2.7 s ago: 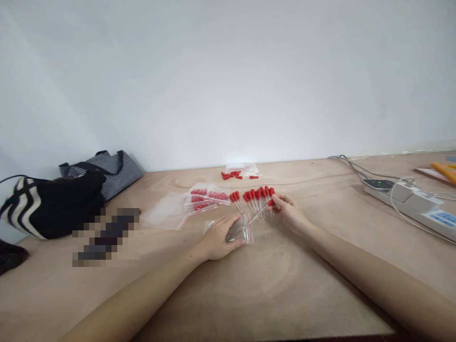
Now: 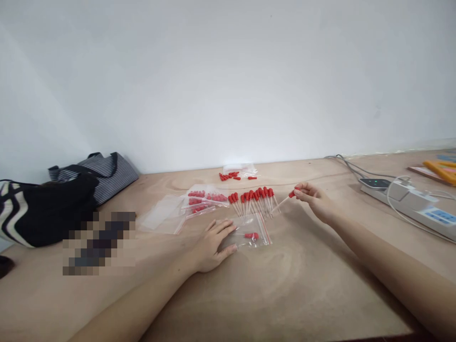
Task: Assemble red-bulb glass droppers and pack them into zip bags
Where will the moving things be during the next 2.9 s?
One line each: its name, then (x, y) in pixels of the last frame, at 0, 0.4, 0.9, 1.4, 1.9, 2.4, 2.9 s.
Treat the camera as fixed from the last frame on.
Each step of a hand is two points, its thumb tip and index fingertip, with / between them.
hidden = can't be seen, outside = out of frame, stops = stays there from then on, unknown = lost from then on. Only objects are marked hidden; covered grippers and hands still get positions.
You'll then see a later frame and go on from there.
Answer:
red-bulb glass dropper: (284, 200) (263, 220) (241, 233) stops
red-bulb glass dropper: hidden hidden hidden (277, 199) (277, 200) (281, 198) (273, 212)
right hand: (294, 192)/(295, 191) (273, 213)/(276, 213) (256, 232)/(255, 235) (265, 190)/(270, 192) (268, 193)/(270, 194) (273, 195)/(273, 190) (272, 206)/(274, 196)

